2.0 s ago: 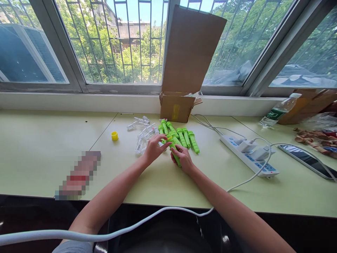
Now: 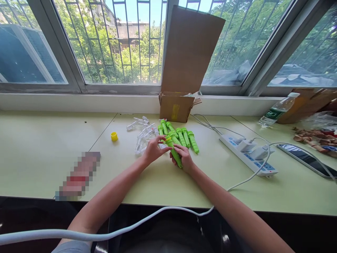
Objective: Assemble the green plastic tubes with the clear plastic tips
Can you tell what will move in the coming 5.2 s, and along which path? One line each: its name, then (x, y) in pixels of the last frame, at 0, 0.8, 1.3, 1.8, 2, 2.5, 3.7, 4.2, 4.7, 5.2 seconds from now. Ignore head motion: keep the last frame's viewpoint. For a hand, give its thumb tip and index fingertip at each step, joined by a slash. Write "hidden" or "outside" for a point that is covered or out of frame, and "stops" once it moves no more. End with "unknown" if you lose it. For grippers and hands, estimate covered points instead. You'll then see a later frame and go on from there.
green plastic tube: (174, 152) (171, 146) (171, 147) stops
right hand: (174, 148)/(172, 150) (168, 150)/(167, 147) (168, 151)/(167, 145) (168, 150)/(167, 148) (168, 150)/(167, 148) (169, 150)/(169, 149) (168, 150)/(168, 150) (168, 149)/(169, 151) (169, 149)/(172, 154) (170, 148)/(170, 151)

